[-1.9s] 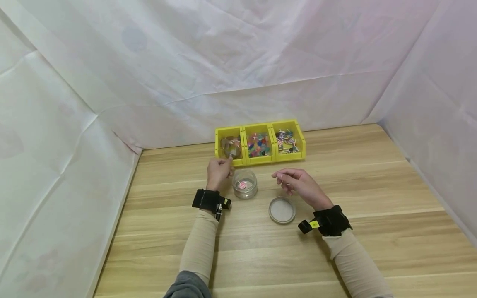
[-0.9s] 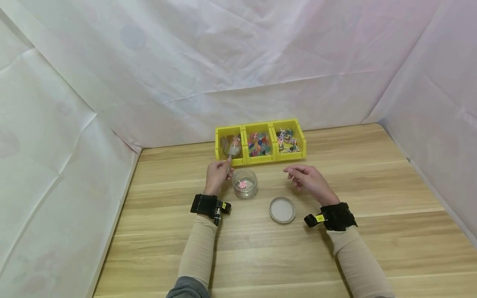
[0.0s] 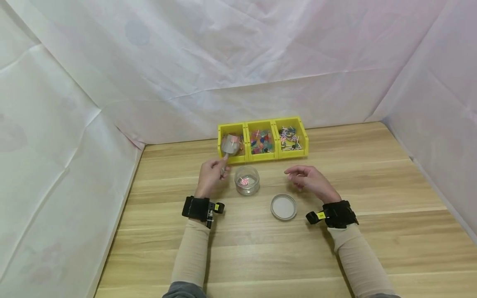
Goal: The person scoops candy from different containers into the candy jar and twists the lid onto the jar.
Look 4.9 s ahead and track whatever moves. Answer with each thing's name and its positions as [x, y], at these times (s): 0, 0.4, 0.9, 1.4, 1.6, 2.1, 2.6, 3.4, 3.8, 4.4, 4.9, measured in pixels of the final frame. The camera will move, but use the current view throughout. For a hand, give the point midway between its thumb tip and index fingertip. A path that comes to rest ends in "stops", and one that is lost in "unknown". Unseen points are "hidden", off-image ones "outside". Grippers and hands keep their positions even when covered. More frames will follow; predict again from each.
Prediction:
metal scoop: [229, 150] [228, 152] [227, 160] [228, 164] [227, 164] [230, 167] [231, 170] stops
pink wrapped candy: [236, 140] [235, 142] [236, 150] [237, 154] [237, 153] [241, 157] [242, 160] stops
left hand: [227, 161] [224, 166] [222, 175] [221, 181] [220, 181] [219, 185] stops
right hand: [288, 177] [287, 177] [281, 177] [270, 179] [265, 179] [257, 178] [251, 179] [249, 179] [253, 176] stops

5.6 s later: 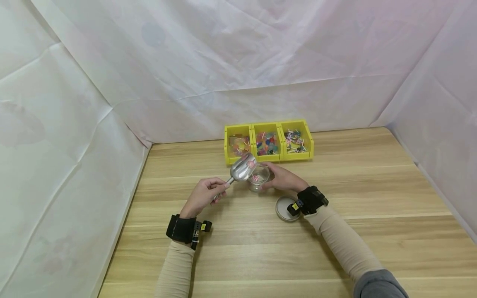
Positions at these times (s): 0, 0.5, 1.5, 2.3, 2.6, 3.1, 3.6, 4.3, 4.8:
pink wrapped candy: [251, 164] [251, 164] [251, 165] [252, 166] [253, 166] [257, 177] stops

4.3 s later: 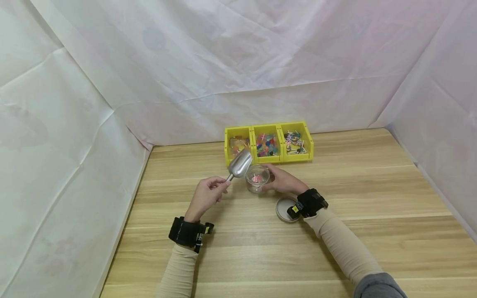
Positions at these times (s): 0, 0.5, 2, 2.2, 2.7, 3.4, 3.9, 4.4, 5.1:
metal scoop: [238, 166] [235, 165] [236, 156] stops
left hand: [229, 185] [227, 183] [231, 172] [232, 170] [235, 164] [237, 163] [237, 166] [236, 174] [237, 180]

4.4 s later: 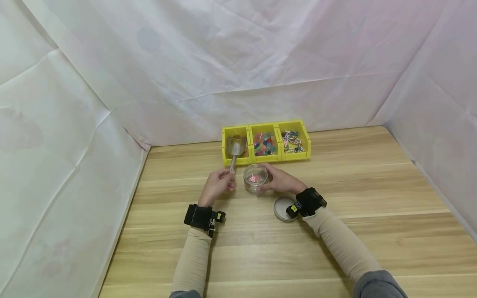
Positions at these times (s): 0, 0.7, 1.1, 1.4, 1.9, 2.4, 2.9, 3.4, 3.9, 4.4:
round beige jar lid: [286, 209] [286, 209] [286, 209] [286, 209] [286, 209] [287, 208] [284, 208] [284, 197] [287, 181] [286, 175]
left hand: [234, 173] [235, 180] [237, 185] [240, 186] [247, 185] [254, 178] [258, 178] stops
right hand: [257, 177] [258, 178] [263, 181] [268, 184] [275, 193] [278, 202] [279, 212] [280, 199] [284, 179] [284, 174]

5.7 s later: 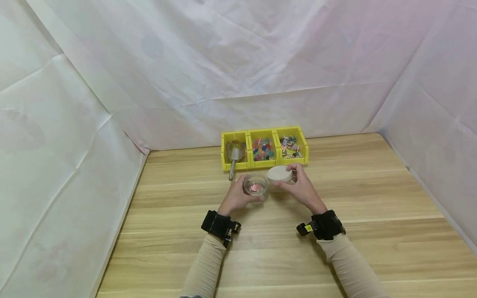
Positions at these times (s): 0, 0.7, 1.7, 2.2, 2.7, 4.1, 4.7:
round beige jar lid: [280, 174] [267, 179] [261, 182] [260, 184] stops
right hand: [282, 177] [269, 178] [263, 183] stops

